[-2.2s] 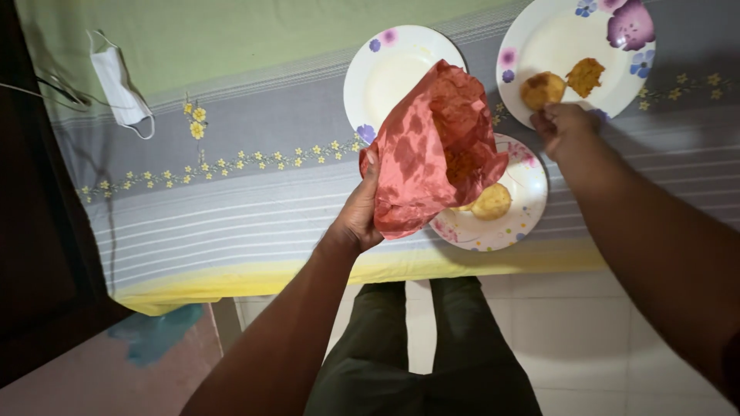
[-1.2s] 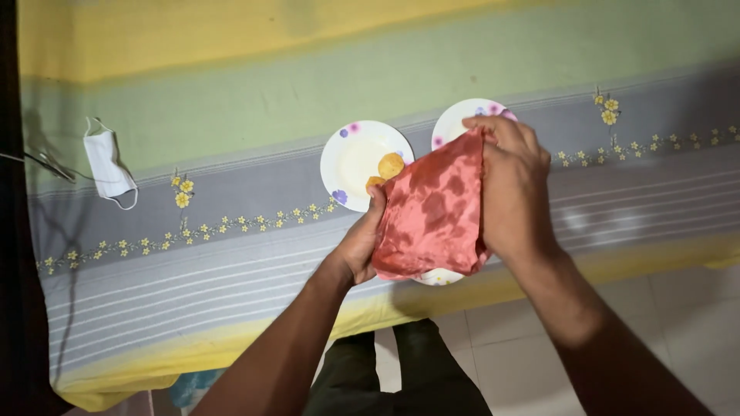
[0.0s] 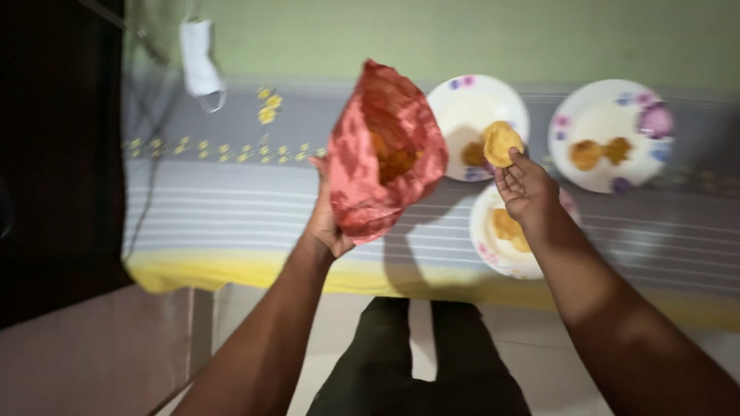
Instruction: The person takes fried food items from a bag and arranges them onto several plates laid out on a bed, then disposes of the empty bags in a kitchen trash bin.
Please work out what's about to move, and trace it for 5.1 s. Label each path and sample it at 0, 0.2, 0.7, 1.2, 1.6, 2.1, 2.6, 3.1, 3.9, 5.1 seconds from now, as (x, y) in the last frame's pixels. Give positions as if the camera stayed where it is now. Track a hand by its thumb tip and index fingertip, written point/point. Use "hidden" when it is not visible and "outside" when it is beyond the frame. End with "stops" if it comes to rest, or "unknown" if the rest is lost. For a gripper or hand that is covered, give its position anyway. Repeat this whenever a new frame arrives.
red oil-stained paper bag: (383, 153) (362, 189) (372, 203) (412, 192) (460, 241) (452, 270) (480, 252) (563, 186) (622, 179) (447, 198)
round golden fried puri: (502, 143) (458, 157) (446, 145) stops
left hand: (304, 160)/(372, 154) (291, 197)/(344, 187) (298, 204)/(349, 205) (334, 186)/(391, 188) (400, 196)/(442, 218) (402, 218)/(446, 238) (425, 201)/(461, 215) (475, 141)/(540, 153) (528, 153)/(566, 147) (394, 201)/(421, 203)
right hand: (515, 151)/(514, 154) (467, 161)/(468, 161) (453, 150)/(456, 155) (507, 209)/(511, 203) (524, 228)/(523, 225) (444, 273)/(461, 248) (509, 243)/(512, 223) (567, 268)/(595, 244) (692, 196)/(724, 166) (533, 209)/(533, 200)

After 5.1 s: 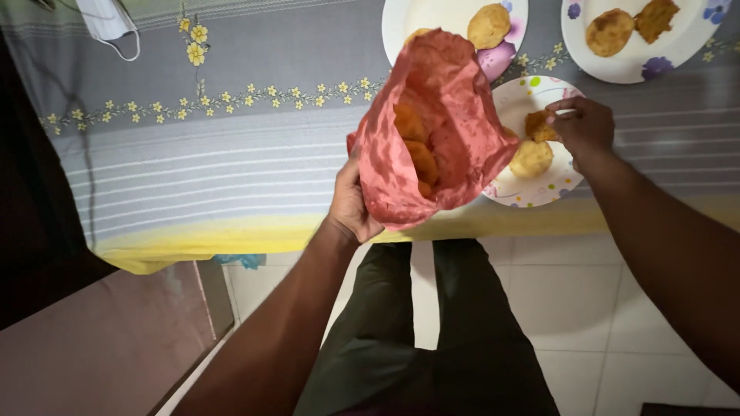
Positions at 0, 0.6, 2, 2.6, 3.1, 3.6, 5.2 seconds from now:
red oil-stained paper bag: (430, 129) (454, 127) (455, 126) (487, 90) (511, 173) (491, 199) hidden
pale round fried puri: (531, 158) (537, 161) (512, 185) (530, 163) stops
left hand: (361, 144)/(399, 140) (382, 139)/(417, 137) (380, 140)/(421, 138) (400, 108)/(449, 102) (435, 129)/(492, 128) (378, 110)/(483, 127) unknown
right hand: (548, 122)/(548, 111) (529, 157)/(551, 149) (507, 195)/(515, 173) (522, 199)/(543, 158) (606, 202)/(595, 180) (490, 295)/(483, 241) unknown

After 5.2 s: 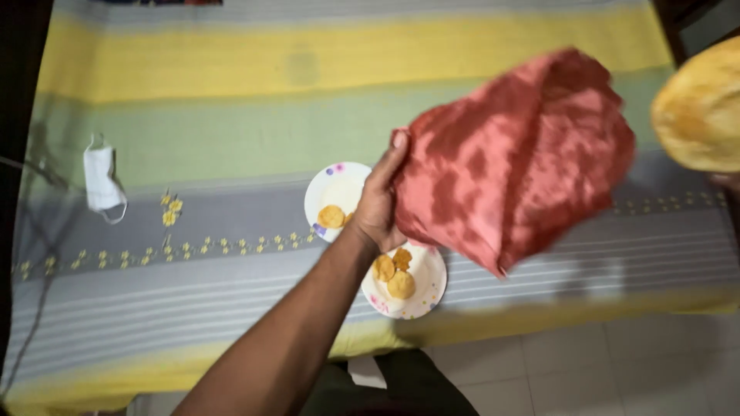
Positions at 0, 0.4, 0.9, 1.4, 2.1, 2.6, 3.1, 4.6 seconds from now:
red oil-stained paper bag: (509, 162) (385, 212) (374, 278) (397, 229) (443, 204) (382, 246) (337, 271) (220, 288)
oval golden fried puri: hidden (480, 181) (447, 180) (440, 183) stops
left hand: (396, 136)/(442, 134) (323, 211)/(354, 209) (317, 270)/(345, 269) (341, 231)/(367, 229) (378, 183)/(422, 188) (306, 209)/(363, 212) (271, 235)/(322, 239) (150, 309)/(207, 286)

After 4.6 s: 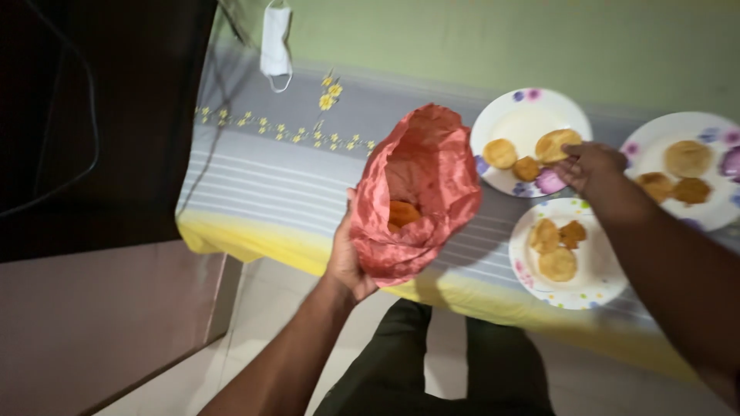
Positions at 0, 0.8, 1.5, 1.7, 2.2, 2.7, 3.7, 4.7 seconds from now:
red oil-stained paper bag: (413, 194) (506, 174) (694, 223) (667, 275) (604, 242) (621, 247) (608, 166) (666, 193)
round golden fried puri: (557, 146) (545, 130) (535, 117) stops
round orange fried puri: hidden hidden hidden hidden hidden hidden outside (690, 293)
left hand: (346, 191)/(394, 186) (432, 169)/(469, 177) (618, 119)/(660, 146) (589, 164)/(621, 178) (519, 203)/(563, 215) (546, 231)/(576, 231) (543, 187)/(552, 174) (565, 200)/(598, 202)
right hand: (566, 146)/(573, 147) (579, 140)/(581, 131) outside (730, 242)/outside (654, 264)/(696, 251) (726, 283)/outside outside outside

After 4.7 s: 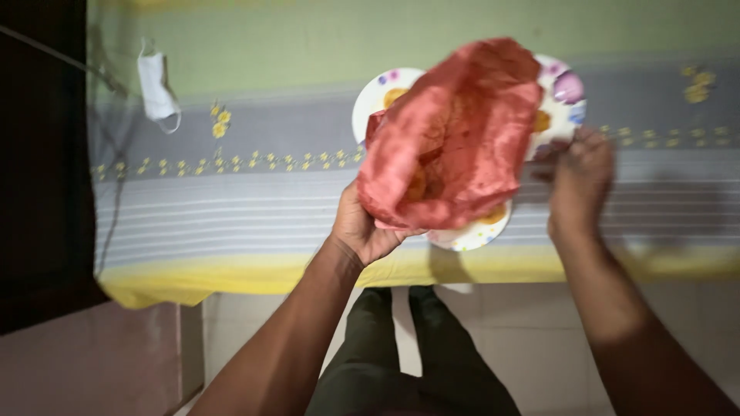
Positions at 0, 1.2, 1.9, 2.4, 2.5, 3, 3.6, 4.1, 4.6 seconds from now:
red oil-stained paper bag: (451, 139) (422, 152) (472, 184) (436, 177) (422, 176) (399, 188) (374, 158) (418, 119) (432, 100)
pale round fried puri: hidden hidden hidden hidden hidden hidden (351, 121) (692, 32) (579, 127)
left hand: (377, 167)/(415, 161) (353, 99)/(444, 89) (363, 133)/(425, 153) (328, 122)/(388, 138) (320, 125)/(379, 139) (293, 139)/(350, 131) (285, 131)/(339, 134) (330, 110)/(382, 118) (349, 98)/(391, 105)
right hand: (557, 154)/(575, 136) (319, 385)/(265, 262) (481, 138)/(465, 134) (510, 159)/(501, 153) (511, 176)/(503, 170) (464, 216)/(460, 206) (449, 131)/(443, 134) (726, 86)/(684, 74) (579, 135)/(583, 129)

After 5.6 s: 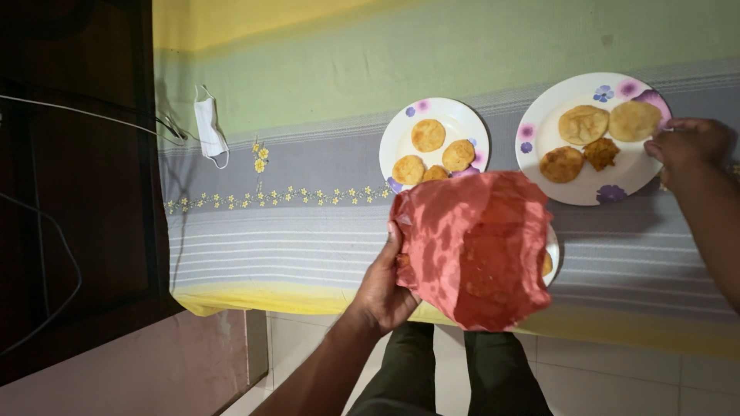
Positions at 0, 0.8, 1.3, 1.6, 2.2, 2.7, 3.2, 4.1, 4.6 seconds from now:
red oil-stained paper bag: (472, 246) (428, 216) (317, 236) (282, 211) (261, 211) (307, 268) (297, 194) (304, 317) (322, 305)
round golden fried puri: hidden hidden hidden hidden hidden hidden (340, 315) (431, 149) (412, 144)
left hand: (387, 224)/(432, 226) (329, 207)/(399, 199) (254, 228)/(316, 215) (230, 209)/(289, 202) (185, 204)/(256, 194) (206, 204)/(276, 199) (242, 215)/(285, 205) (243, 336)/(279, 326) (263, 325)/(301, 314)
right hand: (652, 140)/(667, 129) (492, 254)/(476, 243) (269, 296)/(280, 258) (154, 354)/(149, 283) (114, 336)/(153, 284) (211, 317)/(226, 301) (428, 332)/(447, 297) (443, 147)/(448, 148) (436, 145)/(439, 144)

